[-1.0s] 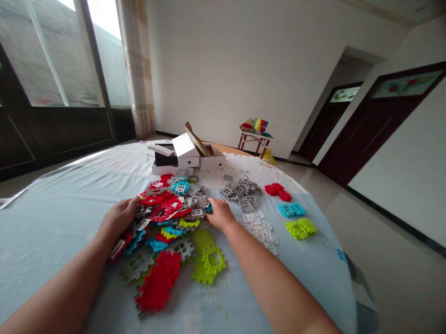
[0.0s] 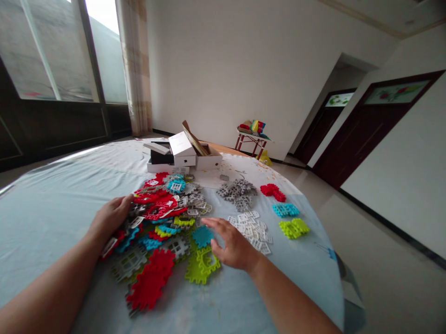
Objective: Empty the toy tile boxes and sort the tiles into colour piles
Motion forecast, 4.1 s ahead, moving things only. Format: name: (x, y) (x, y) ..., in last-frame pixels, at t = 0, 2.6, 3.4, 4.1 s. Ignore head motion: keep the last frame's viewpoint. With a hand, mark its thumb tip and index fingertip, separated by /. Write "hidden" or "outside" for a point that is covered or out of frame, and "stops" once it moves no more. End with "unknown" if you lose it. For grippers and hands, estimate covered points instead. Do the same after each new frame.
blue gear tile: (202, 237) (277, 207) hidden hidden
green tile with round hole: (208, 259) (208, 259) (206, 254) (217, 236)
right hand: (215, 245)/(202, 222) (282, 210)/(281, 205) (208, 272)/(202, 254) (211, 247)/(215, 227)

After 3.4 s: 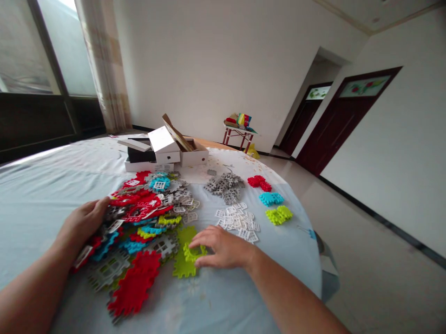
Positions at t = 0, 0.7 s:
green tile with round hole: (194, 250) (205, 231)
right hand: (197, 267)/(190, 250) (200, 242)/(203, 222)

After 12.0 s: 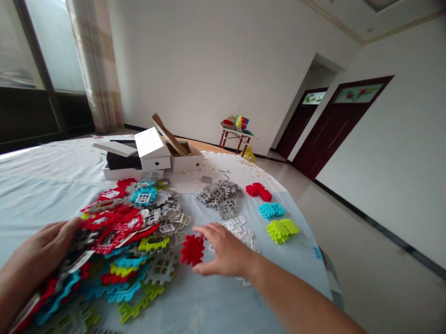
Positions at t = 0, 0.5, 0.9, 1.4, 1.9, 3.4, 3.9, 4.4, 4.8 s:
red gear tile: (192, 250) (252, 188) (250, 190) hidden hidden hidden hidden hidden hidden
green frame tile: (153, 244) (153, 244) (153, 244) (153, 244) (160, 256) (279, 214) (286, 224) (289, 223) hidden
right hand: (196, 274)/(194, 232) (250, 189)/(257, 186) (249, 190)/(252, 186) (172, 255)/(167, 240) (168, 260)/(176, 253) (272, 214)/(278, 211) (289, 214)/(296, 214) (289, 224)/(292, 218) (220, 238)/(218, 224)

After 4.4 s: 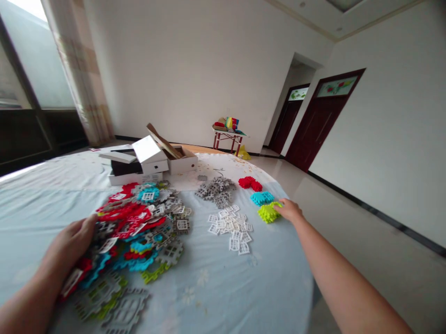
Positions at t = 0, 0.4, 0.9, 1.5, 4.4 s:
grey lattice tile: hidden (165, 232) (164, 231) (217, 186) hidden
right hand: (276, 207)/(279, 202) (215, 219)/(213, 209) (172, 236)/(167, 231) (218, 187)/(217, 189) (241, 200)/(238, 199)

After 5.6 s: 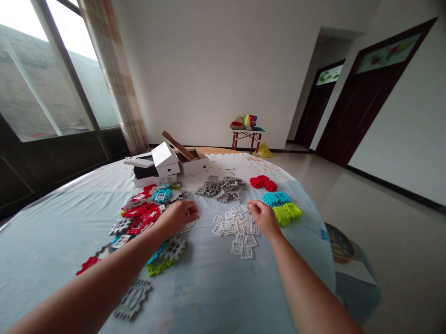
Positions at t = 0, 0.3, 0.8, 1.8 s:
left hand: (199, 216)/(195, 217) (225, 206)/(221, 200) unknown

